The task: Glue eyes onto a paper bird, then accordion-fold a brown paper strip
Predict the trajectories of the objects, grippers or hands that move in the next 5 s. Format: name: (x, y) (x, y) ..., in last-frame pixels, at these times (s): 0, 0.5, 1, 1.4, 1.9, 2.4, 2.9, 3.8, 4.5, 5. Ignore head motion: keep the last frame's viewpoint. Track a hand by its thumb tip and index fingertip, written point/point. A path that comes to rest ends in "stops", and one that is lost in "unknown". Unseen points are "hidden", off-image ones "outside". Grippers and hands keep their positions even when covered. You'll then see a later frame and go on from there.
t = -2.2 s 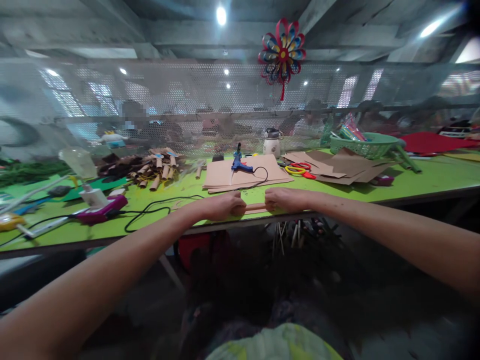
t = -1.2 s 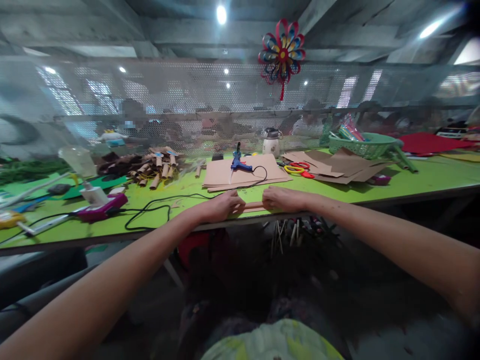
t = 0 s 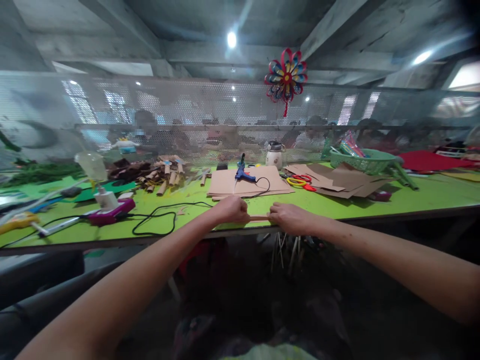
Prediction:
accordion-folded brown paper: (258, 218) (258, 220) (252, 222) (250, 227) (255, 256) (262, 284) (274, 313) (252, 187) (255, 207) (253, 187)
left hand: (247, 217)/(243, 218) (248, 224)/(246, 219) (248, 224)/(247, 223) (247, 227)/(241, 231) (248, 263)/(236, 265) (234, 296)/(235, 299) (249, 318)/(253, 318) (253, 191)/(252, 196) (252, 207)/(246, 211) (247, 185)/(244, 194)
right hand: (276, 222)/(273, 224) (269, 216)/(268, 217) (260, 220)/(256, 219) (260, 228)/(261, 230) (271, 256)/(277, 257) (290, 284)/(297, 283) (305, 313)/(316, 313) (253, 188)/(251, 194) unknown

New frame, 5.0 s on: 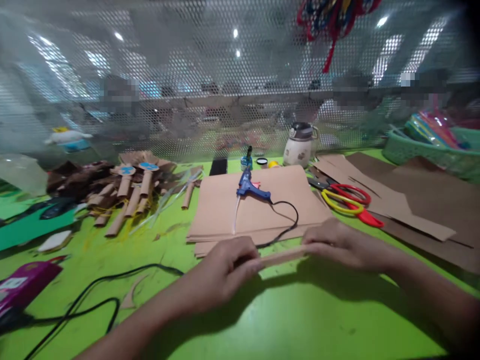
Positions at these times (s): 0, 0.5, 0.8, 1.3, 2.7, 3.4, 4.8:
accordion-folded brown paper: (276, 258) (280, 248) (276, 245) (282, 261) (201, 204) (160, 191) (177, 194)
scissors with yellow and red handles: (337, 194) (337, 194) (337, 194) (337, 194) (350, 189) (269, 250) (274, 247)
left hand: (263, 264)/(256, 275) (255, 257)/(255, 262) (258, 258)/(256, 264) (278, 279)/(281, 277) (203, 208)/(210, 193) (167, 199)/(173, 188) (191, 208)/(191, 191)
right hand: (306, 252)/(305, 260) (313, 242)/(312, 250) (304, 227)/(305, 235) (294, 234)/(294, 243) (331, 188)/(328, 170) (264, 262)/(250, 236) (281, 264)/(258, 234)

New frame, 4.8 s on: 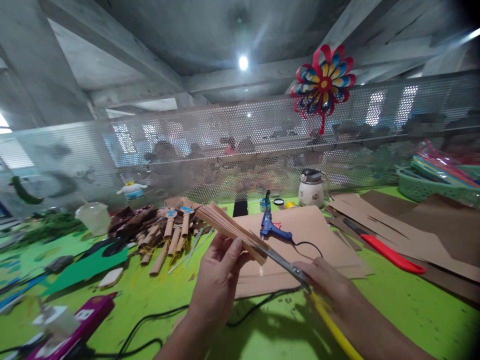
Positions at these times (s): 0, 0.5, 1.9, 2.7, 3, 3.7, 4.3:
accordion-folded brown paper: (233, 231) (235, 231) (227, 245) (226, 246) (226, 247) (229, 248) (239, 255)
left hand: (242, 242)/(241, 229) (245, 244)/(244, 229) (249, 246)/(251, 245) (247, 251)/(247, 249) (248, 250)/(249, 249) (251, 253)/(253, 251) (261, 261)/(262, 259)
right hand: (315, 301)/(289, 269) (316, 298)/(292, 265) (323, 309)/(289, 270) (326, 310)/(290, 268) stops

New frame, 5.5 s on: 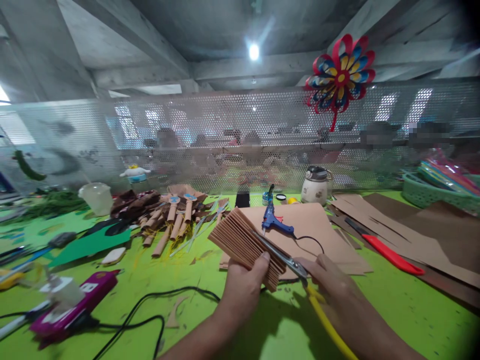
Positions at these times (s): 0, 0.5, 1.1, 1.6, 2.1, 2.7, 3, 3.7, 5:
accordion-folded brown paper: (247, 246) (247, 246) (247, 246) (259, 257) (261, 260) (261, 260) (265, 263) stops
scissors with yellow and red handles: (305, 278) (306, 278) (304, 280) (303, 279) (303, 279) (304, 278) (305, 276) (306, 276) (356, 228)
left hand: (271, 252)/(271, 254) (271, 252)/(270, 252) (270, 251)/(270, 253) (282, 262)/(284, 261) (285, 265)/(286, 262) (286, 265)/(285, 262) (291, 271)/(288, 267) (296, 275)/(293, 270) (288, 277)/(286, 272)
right hand: (321, 298)/(292, 263) (321, 296)/(293, 262) (309, 293)/(287, 265) (305, 291)/(286, 267) (314, 292)/(290, 263) (319, 297)/(293, 263) (317, 292)/(294, 260) (317, 293)/(295, 260) (357, 230)/(356, 227)

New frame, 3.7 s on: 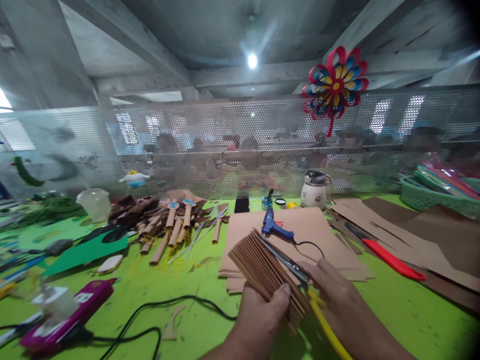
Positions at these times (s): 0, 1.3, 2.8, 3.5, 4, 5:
accordion-folded brown paper: (267, 274) (268, 270) (287, 292) (264, 258) (266, 258) (270, 260)
scissors with yellow and red handles: (307, 283) (355, 232) (377, 261) stops
thin brown paper strip: hidden hidden hidden (320, 246) (324, 285) (324, 262)
left hand: (297, 282)/(293, 277) (289, 284)/(287, 279) (290, 313)/(302, 312) (276, 276)/(277, 269) (279, 279)/(278, 269) (283, 283)/(282, 269)
right hand: (319, 301)/(295, 266) (357, 235)/(356, 231) (301, 278)/(304, 287) (315, 233)/(315, 236) (321, 257)/(327, 270) (320, 268)/(320, 265)

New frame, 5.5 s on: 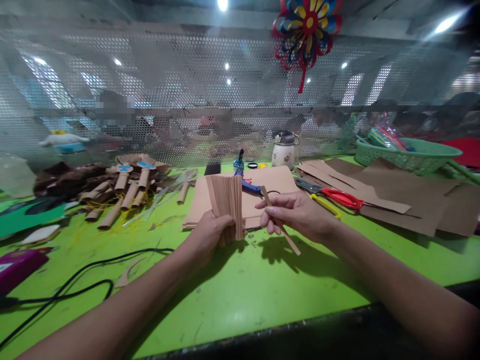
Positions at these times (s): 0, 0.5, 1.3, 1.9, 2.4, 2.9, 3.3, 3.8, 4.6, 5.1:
accordion-folded brown paper: (227, 206) (227, 208) (238, 216) (248, 223) (251, 218) (252, 214) (249, 214) (250, 215) (241, 232) (251, 240)
thin brown paper strip: (280, 222) (263, 276) hidden hidden hidden hidden hidden hidden hidden hidden
right hand: (266, 211)/(257, 211) (279, 275)/(269, 296) (266, 217)/(268, 228) (262, 209)/(265, 226) (266, 202)/(268, 216) unknown

